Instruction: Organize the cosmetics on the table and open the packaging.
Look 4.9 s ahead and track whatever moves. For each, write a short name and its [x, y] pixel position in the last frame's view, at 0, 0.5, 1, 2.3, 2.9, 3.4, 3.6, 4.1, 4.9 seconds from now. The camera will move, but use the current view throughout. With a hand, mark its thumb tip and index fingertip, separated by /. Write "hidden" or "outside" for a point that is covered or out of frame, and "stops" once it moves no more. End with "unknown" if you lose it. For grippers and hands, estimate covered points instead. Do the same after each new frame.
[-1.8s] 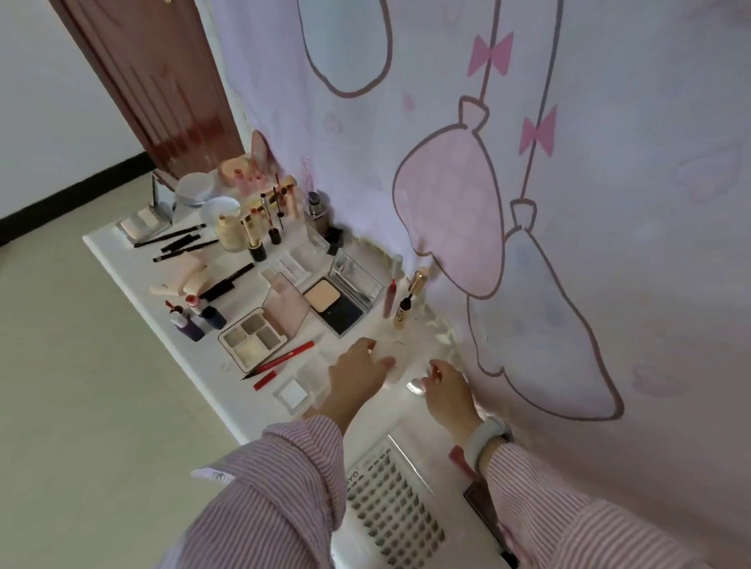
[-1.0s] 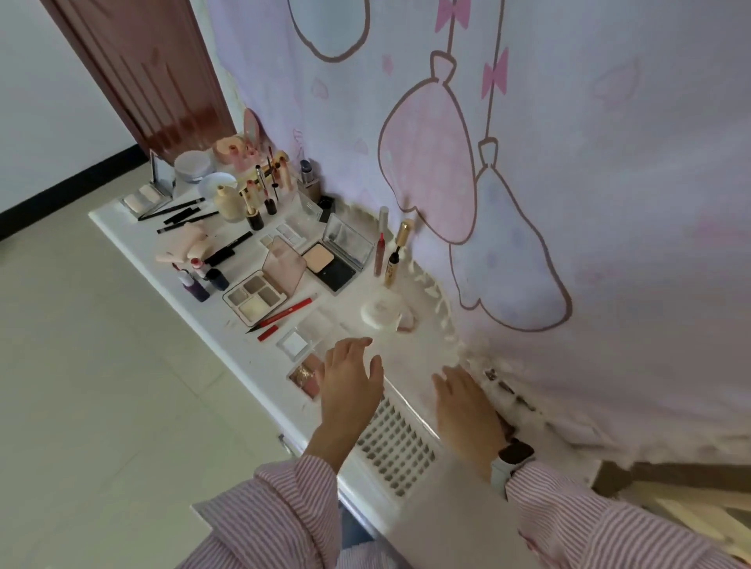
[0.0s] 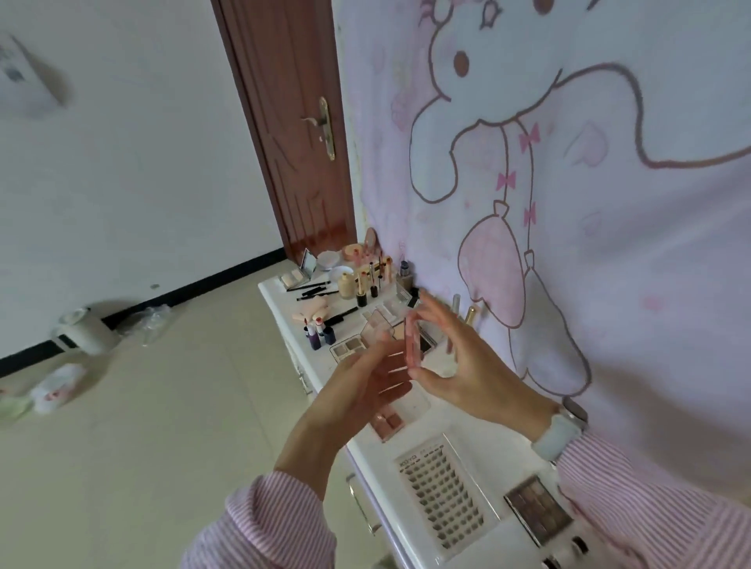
pink blush palette: [412, 340] [369, 291] [396, 367] [462, 427] stops
white lip gloss tube: [569, 551] [569, 551] [569, 551] [569, 551] outside [502, 426] [486, 342] [482, 326] [490, 344]
black lip gloss applicator cap: [550, 563] [550, 563] [550, 563] [550, 563] [517, 506] [481, 445] [453, 350] [440, 334] [436, 360]
left hand: [392, 335]/[420, 348] [363, 284]/[380, 285] [389, 356]/[409, 362] [406, 504]/[368, 443] [409, 526]/[395, 485] [451, 434]/[458, 416] [453, 360]/[461, 337] [429, 301]/[425, 357] [485, 361]/[472, 312]
right hand: [404, 369]/[415, 290] [388, 322]/[369, 287] [440, 323]/[425, 306] [484, 413]/[480, 399] [553, 555]/[545, 535] [498, 420]/[504, 396] [497, 330]/[501, 319] [496, 327]/[496, 310] [502, 329]/[502, 329]

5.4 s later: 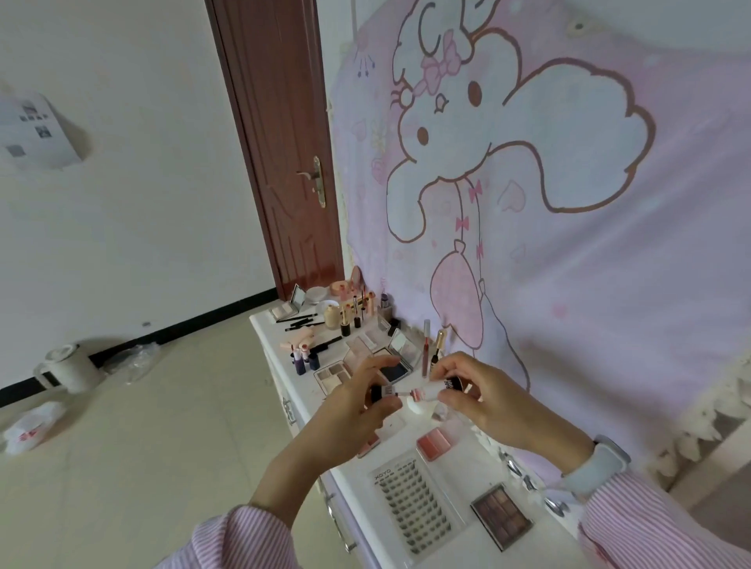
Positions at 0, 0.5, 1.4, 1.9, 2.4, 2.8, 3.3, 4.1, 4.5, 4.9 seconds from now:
white lip gloss tube: [433, 389] [464, 446] [409, 427] stops
black lip gloss applicator cap: [378, 393] [355, 464] [395, 437] stops
clear false eyelash case: [414, 504] [414, 504] [414, 504] [414, 504] [394, 495] [339, 347] [324, 285] [344, 295] [341, 302] [341, 306]
left hand: [396, 393]/[403, 360] [361, 462]/[367, 463] [398, 443]/[392, 436] [380, 452]/[363, 434] [337, 486]/[325, 480] [323, 340]/[342, 335] [280, 243]/[341, 264] [302, 242]/[360, 247] [313, 254]/[361, 265] [377, 297]/[331, 256]
right hand: [434, 390]/[427, 380] [460, 450]/[458, 454] [405, 424]/[411, 423] [410, 450]/[417, 442] [379, 526]/[396, 475] [326, 382]/[343, 325] [381, 283]/[368, 261] [350, 310]/[334, 267] [365, 332]/[337, 285] [382, 335]/[356, 302]

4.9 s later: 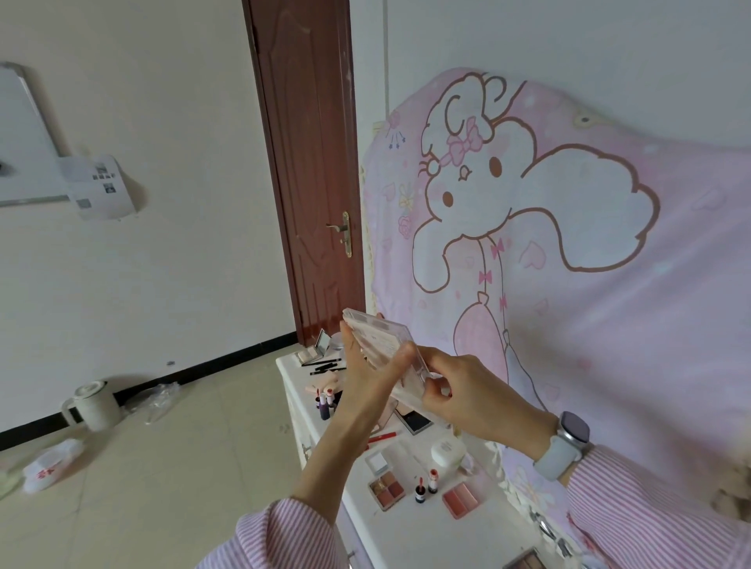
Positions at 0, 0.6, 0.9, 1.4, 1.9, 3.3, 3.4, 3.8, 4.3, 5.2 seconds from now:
clear false eyelash case: [387, 351] [398, 372] [402, 471] outside outside outside stops
brown nine-pan eyeshadow palette: [526, 561] [526, 561] [526, 561] [526, 561] [526, 561] outside outside outside [454, 409] [452, 431]
left hand: [418, 344]/[376, 306] [398, 356]/[364, 314] [358, 427]/[380, 426] [409, 554]/[395, 561] outside/[395, 556] outside/[429, 567] outside outside/[445, 566] [435, 390]/[467, 401] [455, 415]/[457, 418]
right hand: [419, 378]/[395, 347] [433, 363]/[417, 339] [463, 412]/[454, 399] [489, 529]/[479, 505] [489, 497]/[485, 488] outside outside outside [449, 439]/[453, 398] [477, 460]/[465, 431]

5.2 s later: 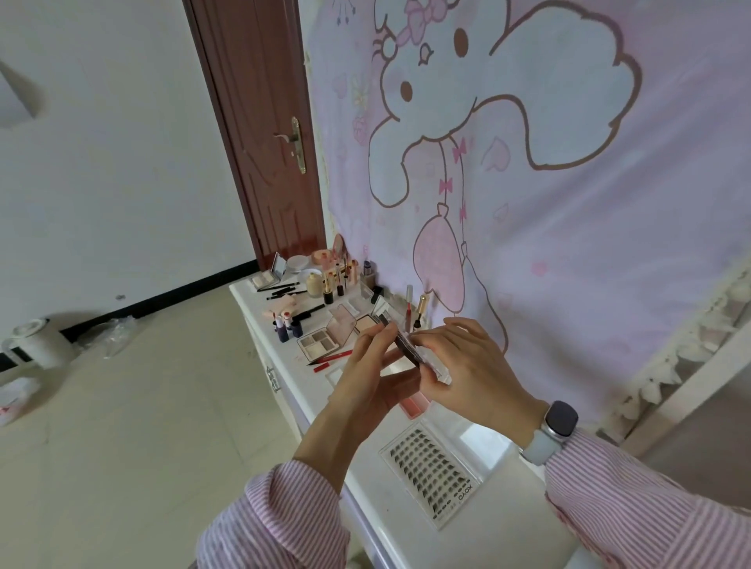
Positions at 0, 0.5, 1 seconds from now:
brown nine-pan eyeshadow palette: [401, 343] [369, 430] [354, 437]
left hand: [404, 327]/[408, 330] [356, 402]/[379, 418] [361, 461]/[333, 438]
right hand: [426, 368]/[414, 342] [414, 393]/[414, 388] [384, 398]/[383, 412]

